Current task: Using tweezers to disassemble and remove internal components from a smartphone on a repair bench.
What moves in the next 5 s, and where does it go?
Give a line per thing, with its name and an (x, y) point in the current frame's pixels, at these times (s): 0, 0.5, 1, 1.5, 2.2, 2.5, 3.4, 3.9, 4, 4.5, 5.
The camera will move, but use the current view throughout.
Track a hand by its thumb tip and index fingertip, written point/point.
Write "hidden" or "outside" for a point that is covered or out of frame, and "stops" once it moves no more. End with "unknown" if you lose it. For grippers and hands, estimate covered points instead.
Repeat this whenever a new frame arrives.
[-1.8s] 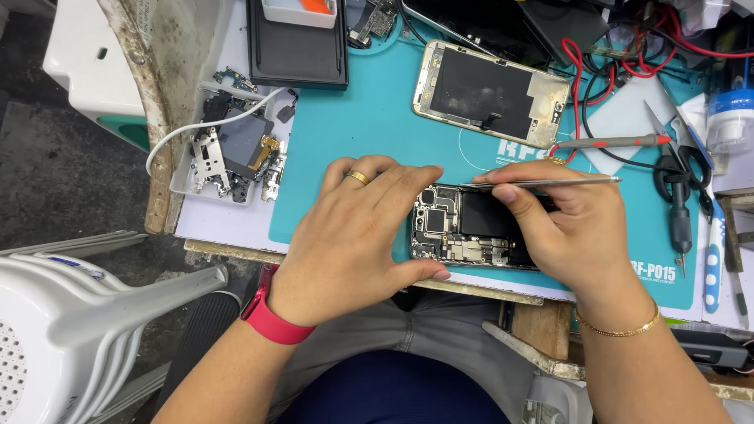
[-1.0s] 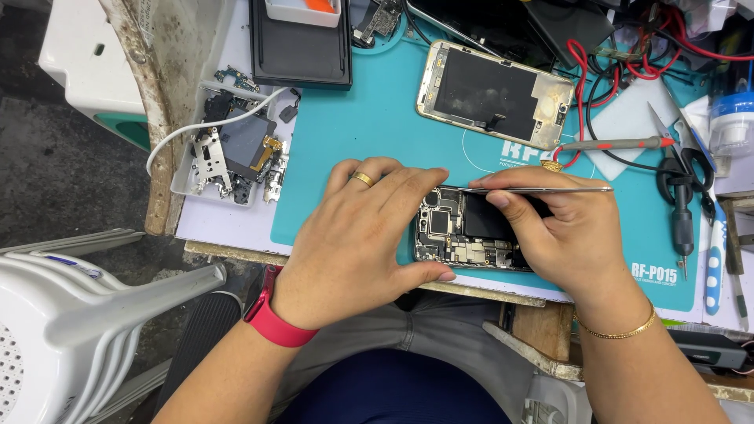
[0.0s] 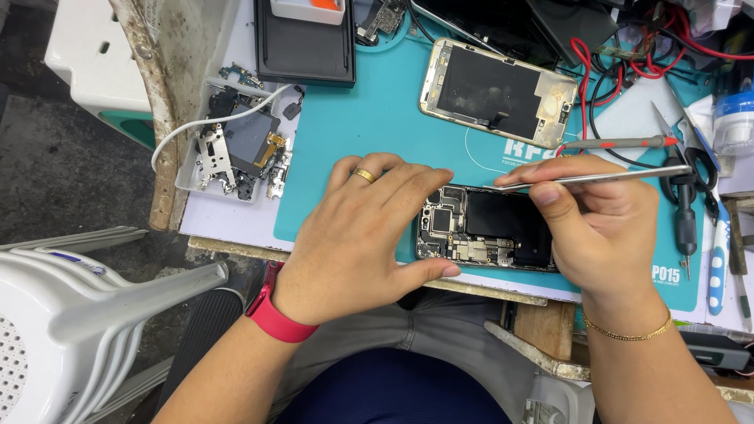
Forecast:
curved metal tweezers: (587, 179) (542, 236) (545, 194) (540, 196) (538, 196) (524, 196) (543, 191) (538, 186) (532, 189) (543, 179) (552, 183)
left hand: (462, 273)/(445, 175) (413, 210)/(432, 201) (458, 257)/(441, 183) (457, 256)/(440, 182) (456, 257)/(442, 184) (458, 265)/(443, 183) (455, 278)/(443, 176) (457, 278)/(443, 176) (457, 279)/(443, 178) (456, 279)/(442, 179) (447, 281)/(443, 179)
right hand: (535, 180)/(526, 181) (491, 225)/(487, 218) (503, 192)/(497, 188) (500, 191)/(492, 188) (497, 191)/(488, 188) (489, 188)/(478, 188) (498, 189)/(488, 186) (494, 187)/(481, 186) (489, 187)/(479, 187) (497, 181)/(483, 188) (511, 184)/(498, 186)

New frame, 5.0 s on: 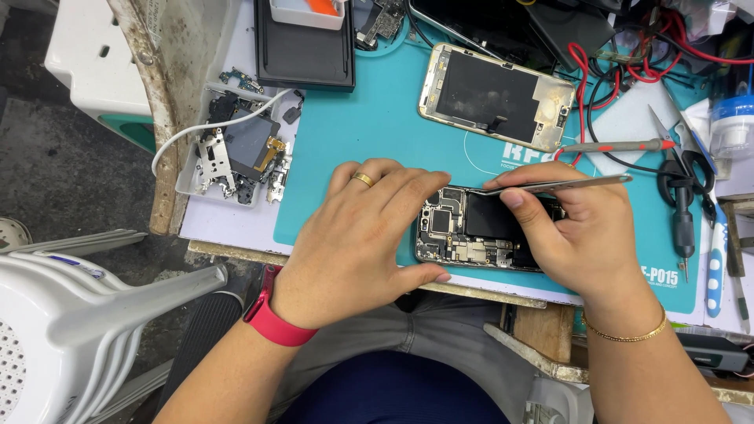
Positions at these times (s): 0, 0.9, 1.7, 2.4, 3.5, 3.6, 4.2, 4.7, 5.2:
curved metal tweezers: (551, 186) (578, 201) (545, 205) (545, 204) (551, 195) (549, 198) (544, 200) (544, 191) (549, 189)
right hand: (510, 187)/(498, 189) (530, 188)/(551, 193) (504, 200)/(512, 202) (502, 199)/(512, 200) (509, 189)/(512, 197) (506, 192)/(512, 198) (501, 193)/(508, 197) (499, 184)/(499, 197) (507, 183)/(511, 191)

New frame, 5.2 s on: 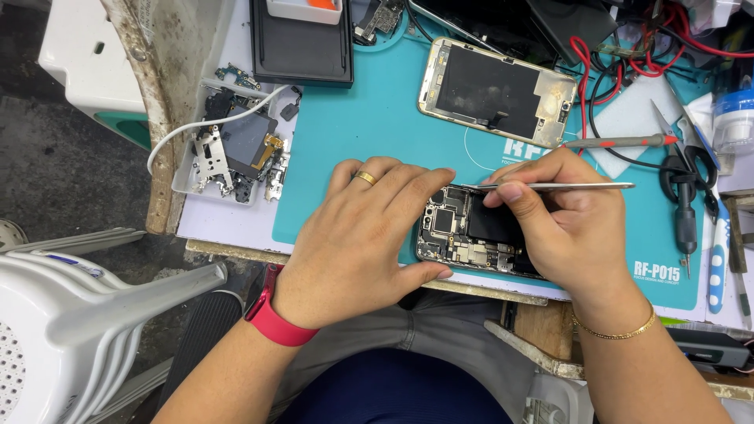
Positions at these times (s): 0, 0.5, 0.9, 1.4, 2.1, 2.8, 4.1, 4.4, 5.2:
curved metal tweezers: (550, 186) (546, 193) (540, 196) (542, 187) (554, 178) (546, 296) (554, 266) (561, 262) (552, 292)
left hand: (451, 279)/(446, 177) (451, 278)/(447, 175) (450, 278)/(445, 176) (452, 279)/(448, 177) (453, 282)/(448, 177) (450, 252)/(466, 226) (446, 247)/(451, 259) (437, 246)/(446, 260) (447, 252)/(453, 264)
right hand: (507, 180)/(511, 188) (503, 186)/(506, 192) (495, 188)/(502, 192) (497, 181)/(497, 191) (510, 175)/(512, 184) (489, 295)/(494, 273) (500, 270)/(505, 252) (508, 265)/(513, 247) (499, 281)/(501, 265)

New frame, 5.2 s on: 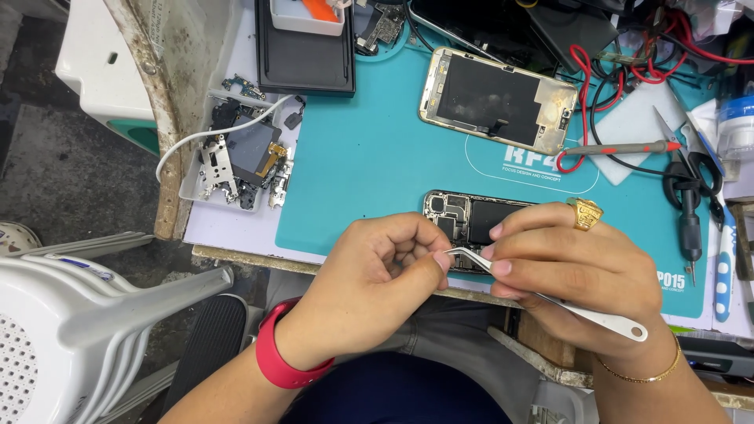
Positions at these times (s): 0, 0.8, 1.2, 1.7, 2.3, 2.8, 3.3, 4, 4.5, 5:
curved metal tweezers: (549, 299) (547, 206) (549, 207) (544, 205) (550, 197) (545, 202) (544, 206) (547, 196) (547, 204) (537, 202)
left hand: (445, 259)/(451, 270) (469, 410)/(498, 375) (454, 283)/(447, 187) (456, 284)/(445, 188) (455, 285)/(444, 180) stops
right hand: (497, 287)/(498, 272) (508, 199)/(514, 196) (506, 201)/(511, 202) (500, 202)/(501, 203) (508, 194)/(508, 197) (503, 199)/(502, 201) (502, 201)/(501, 202) (503, 191)/(496, 191) (504, 199)/(501, 203) (494, 196)/(489, 198)

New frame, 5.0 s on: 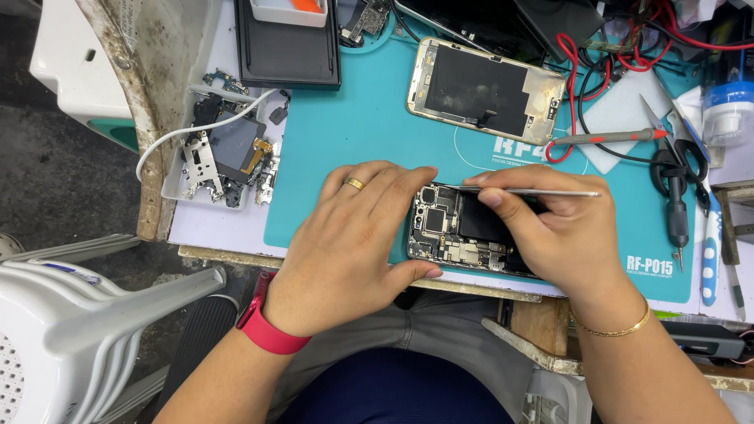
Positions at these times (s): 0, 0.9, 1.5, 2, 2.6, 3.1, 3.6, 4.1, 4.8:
curved metal tweezers: (527, 192) (531, 197) (539, 191) (529, 197) (536, 181) (550, 180) (555, 177) (520, 194) (558, 188)
left hand: (444, 279)/(430, 173) (446, 277)/(430, 175) (445, 276)/(428, 173) (445, 276)/(431, 176) (447, 278)/(431, 175) (447, 232)/(435, 174) (424, 173)/(432, 185) (425, 178)/(432, 185) (430, 169)/(428, 177)
right hand: (484, 187)/(479, 190) (490, 190)/(483, 192) (497, 186)/(490, 187) (487, 191)/(480, 190) (493, 181)/(484, 187) (504, 177)/(497, 182) (513, 173)/(503, 172) (479, 191)/(476, 184) (513, 190)/(507, 185)

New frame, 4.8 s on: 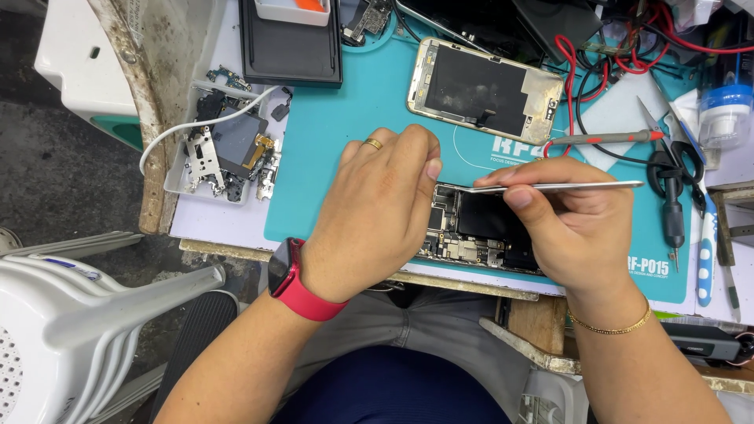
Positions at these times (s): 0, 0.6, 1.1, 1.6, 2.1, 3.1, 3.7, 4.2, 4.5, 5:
left hand: (428, 166)/(427, 173) (435, 266)/(462, 251) (442, 274)/(432, 172) stops
right hand: (510, 187)/(504, 183) (496, 187)/(487, 182) (508, 186)/(505, 188) (497, 187)/(494, 190) (505, 184)/(499, 188) (503, 184)/(497, 186) (506, 182)/(499, 185) (501, 183)/(497, 186) stops

